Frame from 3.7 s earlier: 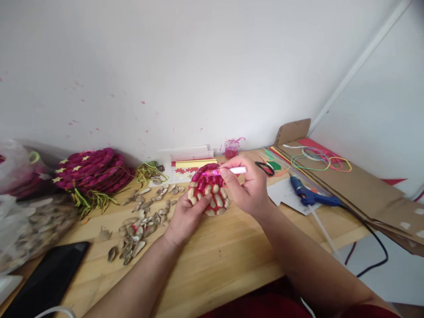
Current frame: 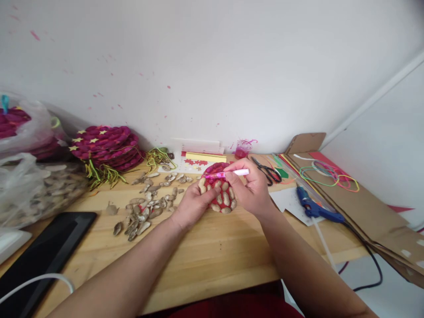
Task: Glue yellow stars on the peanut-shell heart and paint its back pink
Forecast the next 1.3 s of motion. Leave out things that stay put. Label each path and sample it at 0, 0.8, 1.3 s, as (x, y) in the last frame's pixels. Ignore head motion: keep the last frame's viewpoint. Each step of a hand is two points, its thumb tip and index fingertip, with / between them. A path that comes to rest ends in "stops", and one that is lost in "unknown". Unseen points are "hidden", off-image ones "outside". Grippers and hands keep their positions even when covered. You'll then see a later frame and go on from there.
white and pink paintbrush: (229, 173) (266, 135) (249, 142)
right hand: (229, 170)/(228, 172) (265, 131)/(265, 136) (245, 141)/(248, 145)

